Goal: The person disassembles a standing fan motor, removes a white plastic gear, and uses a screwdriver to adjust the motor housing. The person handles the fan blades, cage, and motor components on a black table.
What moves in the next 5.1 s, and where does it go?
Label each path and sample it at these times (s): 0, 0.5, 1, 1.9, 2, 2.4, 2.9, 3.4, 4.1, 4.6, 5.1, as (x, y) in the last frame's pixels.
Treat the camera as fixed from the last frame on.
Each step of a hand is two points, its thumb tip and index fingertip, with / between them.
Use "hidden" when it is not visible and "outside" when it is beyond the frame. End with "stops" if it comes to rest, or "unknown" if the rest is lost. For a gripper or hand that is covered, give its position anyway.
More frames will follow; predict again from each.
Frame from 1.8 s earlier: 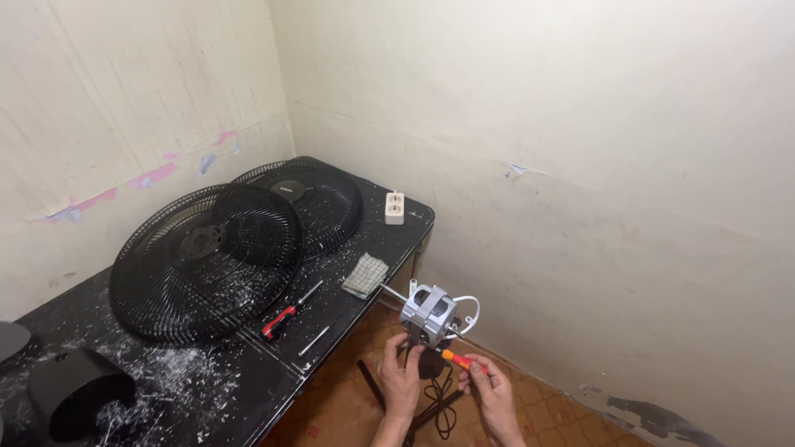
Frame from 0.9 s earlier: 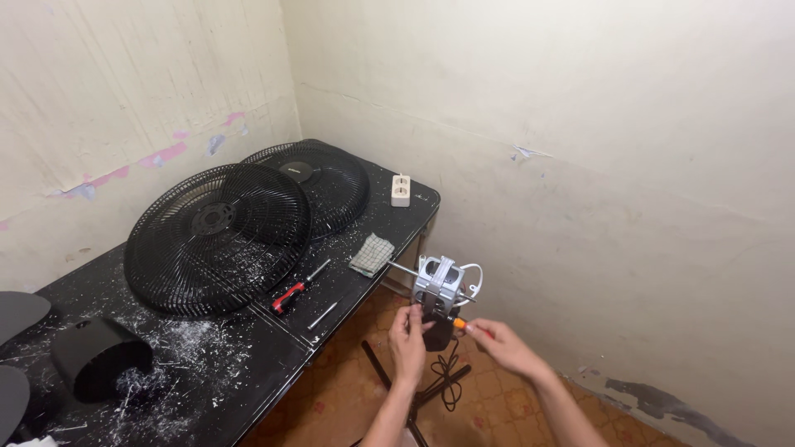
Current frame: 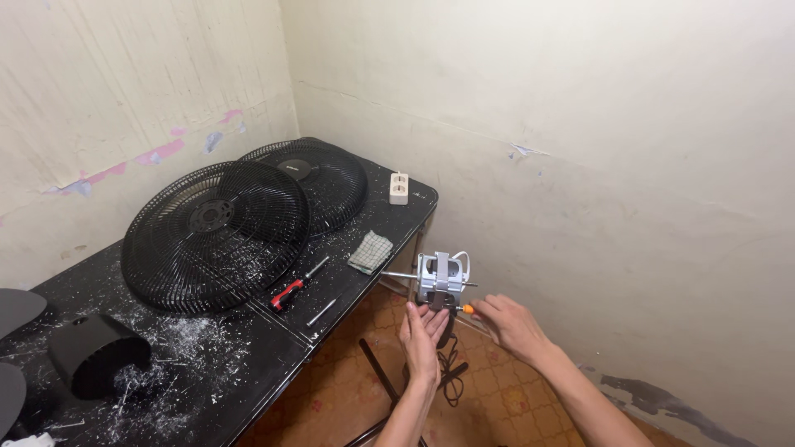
left hand: (408, 308)/(427, 307) (458, 308)/(426, 299) (459, 309)/(427, 298) (459, 310)/(424, 296) (459, 309)/(423, 295) (458, 307)/(423, 295) (458, 310)/(423, 296) (459, 309)/(423, 297) (411, 304)/(424, 301) stops
right hand: (475, 316)/(474, 306) (474, 323)/(468, 308) (496, 305)/(498, 338) (500, 309)/(493, 339) (496, 314)/(492, 339) (487, 328)/(493, 314) (499, 316)/(492, 334) (498, 322)/(491, 318) (484, 326)/(481, 318) (478, 319)/(478, 312) (473, 319)/(471, 309)

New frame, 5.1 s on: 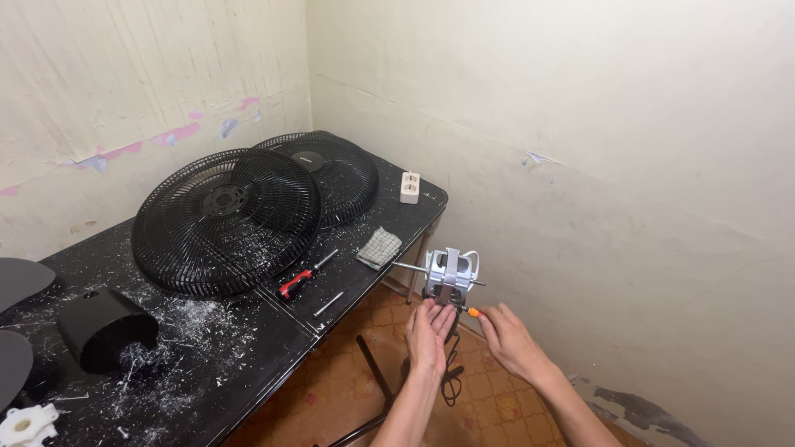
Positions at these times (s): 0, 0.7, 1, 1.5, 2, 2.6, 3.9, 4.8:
right hand: (480, 320)/(479, 310) (477, 322)/(478, 312) (475, 321)/(481, 314) (474, 324)/(480, 313) (474, 323)/(477, 314) (469, 330)/(467, 310) (454, 306)/(454, 307) (484, 318)/(466, 319)

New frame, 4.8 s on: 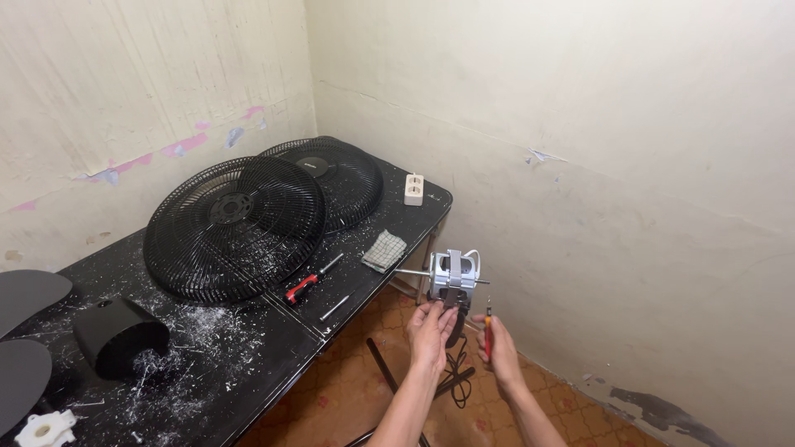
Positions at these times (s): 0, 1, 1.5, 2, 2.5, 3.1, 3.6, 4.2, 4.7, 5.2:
red and orange screwdriver: (488, 329) (476, 314) (478, 314) (477, 315) (480, 320) (484, 325) (475, 318) stops
right hand: (491, 320)/(474, 322) (478, 314)/(475, 309) (477, 320)/(481, 310) (473, 323)/(476, 309) (471, 322)/(472, 307) (466, 315)/(463, 314) (454, 309)/(459, 314) stops

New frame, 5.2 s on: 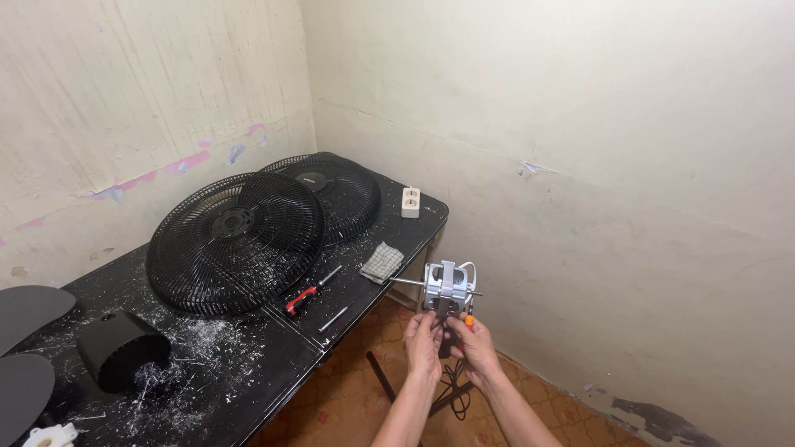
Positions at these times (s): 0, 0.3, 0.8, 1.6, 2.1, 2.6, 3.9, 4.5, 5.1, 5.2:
red and orange screwdriver: (468, 322) (469, 323) (469, 323) (467, 323) (468, 322) (474, 323) (450, 349) (422, 343) (331, 319) (316, 317)
small silver bolt: hidden hidden hidden hidden hidden hidden (427, 342) (336, 360) (238, 393) (238, 393)
left hand: (430, 312)/(429, 314) (429, 312)/(429, 316) (429, 312)/(430, 315) (429, 313)/(430, 316) (430, 312)/(432, 314) (430, 312)/(433, 313) (402, 319)/(428, 314) (322, 330)/(346, 323) (220, 366)/(247, 355) (219, 366)/(248, 355)
right hand: (451, 317)/(454, 321) (450, 317)/(452, 321) (452, 316)/(453, 319) (451, 316)/(450, 320) (452, 315)/(452, 320) (465, 315)/(458, 314) (434, 350)/(433, 341) (427, 335)/(410, 327) (339, 320)/(342, 313) (328, 318)/(328, 311)

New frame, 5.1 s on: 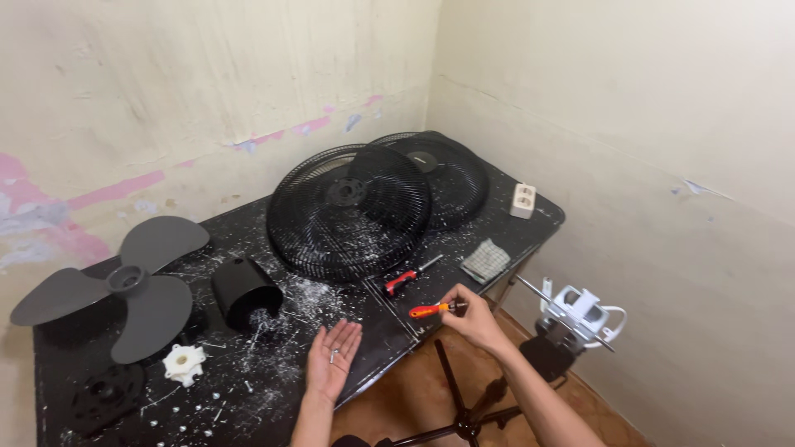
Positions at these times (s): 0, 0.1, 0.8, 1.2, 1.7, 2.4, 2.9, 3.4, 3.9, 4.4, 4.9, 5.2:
red and orange screwdriver: (434, 309) (417, 303) stops
small silver bolt: (333, 355) (334, 356) (328, 352) (330, 352) (331, 354) (355, 368) (368, 369) hidden hidden hidden hidden hidden
left hand: (321, 327)/(344, 322) (321, 327)/(347, 323) (306, 327)/(337, 316) (305, 327)/(337, 316) (295, 335)/(334, 313) (306, 355)/(344, 327) (343, 355)/(362, 327) (335, 353)/(365, 322) (328, 349)/(354, 320) (353, 347)/(361, 327) (369, 351)/(378, 334) (369, 358)/(376, 346)
right hand: (441, 311)/(445, 305) (428, 306)/(429, 299) (424, 294)/(420, 289) (428, 289)/(424, 278) (371, 342)/(371, 336) (358, 379)/(361, 370) (374, 377)/(377, 369) (377, 379)/(372, 361) (375, 384)/(366, 368) (396, 381)/(377, 362) (388, 373)/(382, 352) (383, 369)/(379, 353)

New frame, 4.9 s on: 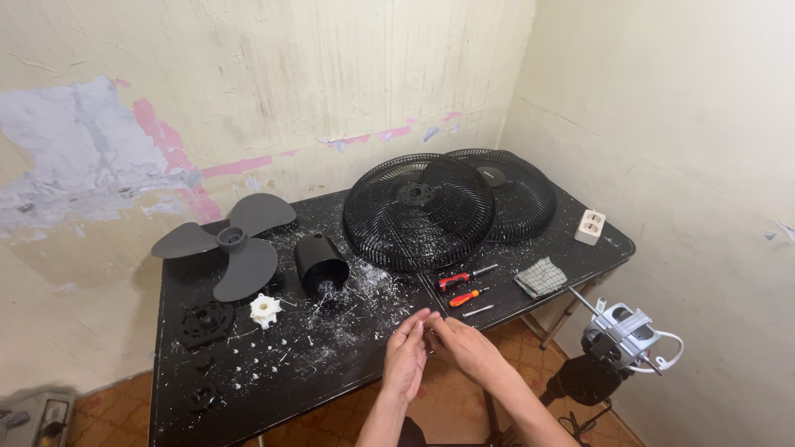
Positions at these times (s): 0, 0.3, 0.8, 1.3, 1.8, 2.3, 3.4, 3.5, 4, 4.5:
small silver bolt: hidden hidden (422, 327) (420, 328) (424, 327) (413, 335) (394, 344) (388, 347) (337, 362) (305, 334)
left hand: (419, 324)/(428, 313) (417, 332)/(425, 324) (414, 328)/(418, 322) (413, 330)/(419, 324) (415, 326)/(423, 321) (382, 315)/(418, 291) (389, 347)/(395, 335) (388, 351)/(390, 342) (334, 368)/(334, 359) (305, 337)/(304, 333)
right hand: (433, 344)/(431, 324) (430, 339)/(428, 324) (430, 338)/(429, 327) (425, 340)/(429, 330) (424, 337)/(428, 331) (416, 345)/(420, 337) (400, 349)/(401, 341) (394, 353)/(395, 346) (353, 369)/(348, 349) (342, 342)/(339, 337)

